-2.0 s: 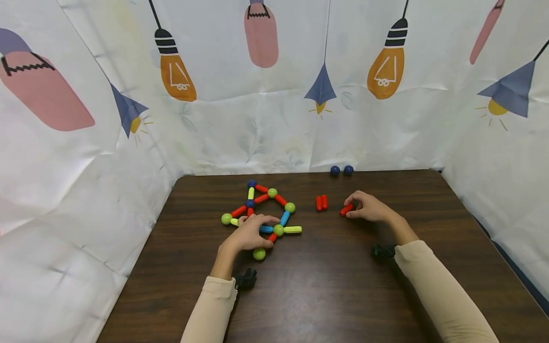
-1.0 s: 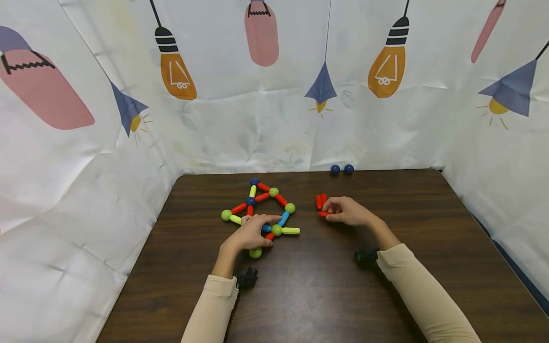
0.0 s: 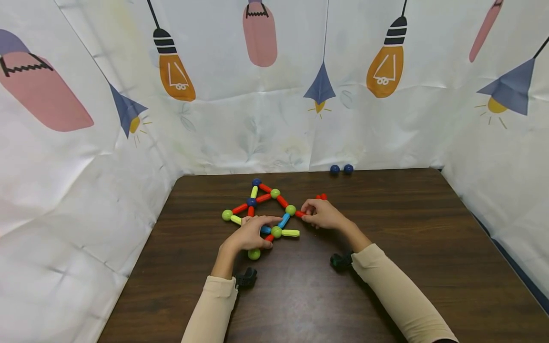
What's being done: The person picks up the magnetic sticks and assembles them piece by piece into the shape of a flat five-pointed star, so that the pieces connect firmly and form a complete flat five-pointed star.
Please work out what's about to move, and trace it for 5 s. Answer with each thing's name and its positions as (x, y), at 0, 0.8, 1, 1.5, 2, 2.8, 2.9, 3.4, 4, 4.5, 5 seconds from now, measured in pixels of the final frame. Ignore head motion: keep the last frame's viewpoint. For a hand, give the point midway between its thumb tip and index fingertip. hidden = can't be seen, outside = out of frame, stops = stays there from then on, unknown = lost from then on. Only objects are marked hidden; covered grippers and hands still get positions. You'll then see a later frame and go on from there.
dark blue magnetic ball: (335, 170) (335, 170) (335, 170) (335, 170) (335, 170) (335, 171) (334, 171) (333, 176) (338, 190) (328, 207) (310, 225)
right hand: (294, 218) (296, 218) (295, 219) (297, 218) (323, 189) (325, 171) (326, 171) (322, 179) (328, 192) (317, 210) (301, 227)

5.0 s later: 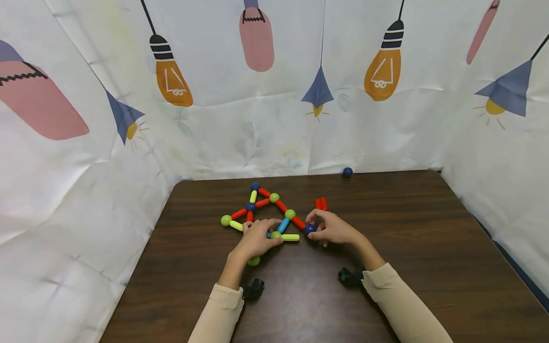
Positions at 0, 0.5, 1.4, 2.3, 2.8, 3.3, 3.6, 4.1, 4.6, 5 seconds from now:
red magnetic stick: (298, 223) (298, 223) (298, 223) (282, 240) stops
red magnetic stick: (324, 204) (324, 204) (324, 204) (324, 204) (324, 204) (324, 204) (323, 205) (324, 206) (331, 211) (331, 218)
dark blue magnetic ball: (310, 230) (308, 233) (304, 240) (280, 255) (280, 256) (275, 257) stops
right hand: (300, 232) (298, 234) (301, 232) (320, 214) (322, 210) (321, 203) (316, 202) (315, 204) (326, 212) (327, 220)

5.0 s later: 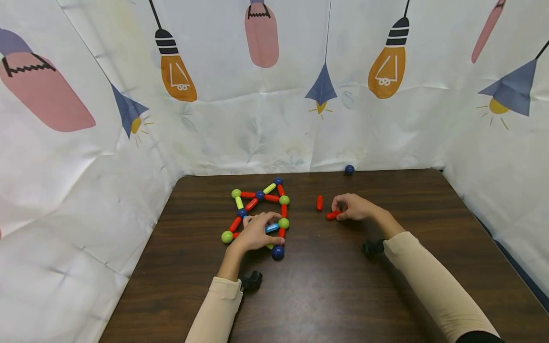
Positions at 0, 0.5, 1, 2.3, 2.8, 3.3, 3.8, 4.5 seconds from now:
red magnetic stick: (333, 215) (317, 215) (298, 222) stops
red magnetic stick: (320, 203) (320, 203) (320, 203) (324, 206) (307, 206) (298, 206) stops
right hand: (329, 217) (312, 218) (293, 225) (315, 207) (297, 207) (289, 207) (298, 211) (296, 213)

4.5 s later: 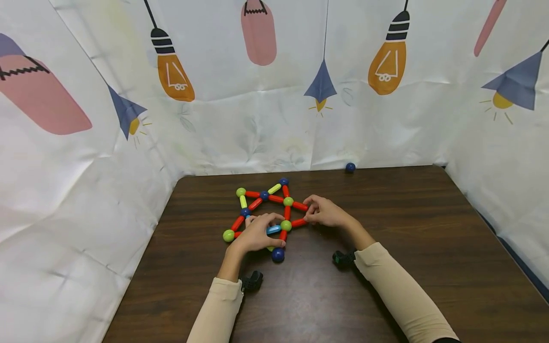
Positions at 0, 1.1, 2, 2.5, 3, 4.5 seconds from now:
dark blue magnetic ball: (350, 168) (350, 168) (350, 168) (350, 168) (347, 180) (313, 215)
right hand: (296, 213) (298, 216) (336, 173) (340, 169) (335, 181) (303, 217)

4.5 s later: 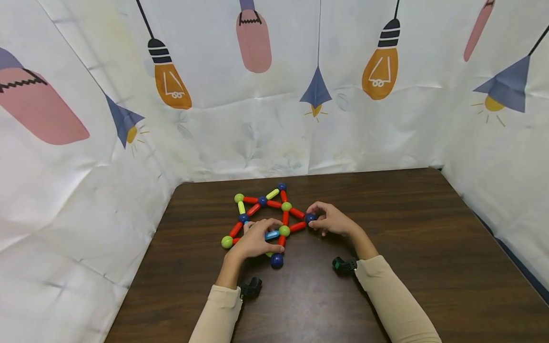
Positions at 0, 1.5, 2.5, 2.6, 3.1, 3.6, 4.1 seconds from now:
magnetic stick-and-ball star assembly: (264, 219) (265, 220) (276, 222) (276, 222) (276, 221) (284, 221) (296, 216)
red magnetic stick: (281, 244) (281, 244) (301, 239) (301, 239) (301, 239) (309, 239) (323, 232)
red magnetic stick: (298, 227) (298, 227) (307, 216) (307, 216) (307, 216) (314, 216) (325, 212)
red magnetic stick: (298, 213) (298, 213) (302, 205) (302, 205) (302, 205) (308, 205) (321, 199)
dark blue magnetic ball: (277, 261) (277, 261) (304, 255) (304, 255) (305, 255) (312, 255) (328, 247)
dark blue magnetic ball: (310, 219) (308, 218) (314, 206) (314, 206) (314, 208) (324, 205) (333, 201)
left hand: (275, 239) (275, 239) (264, 223) (256, 222) (247, 228) (254, 228) (269, 230)
right hand: (300, 221) (300, 219) (308, 209) (306, 210) (305, 213) (303, 218) (313, 217)

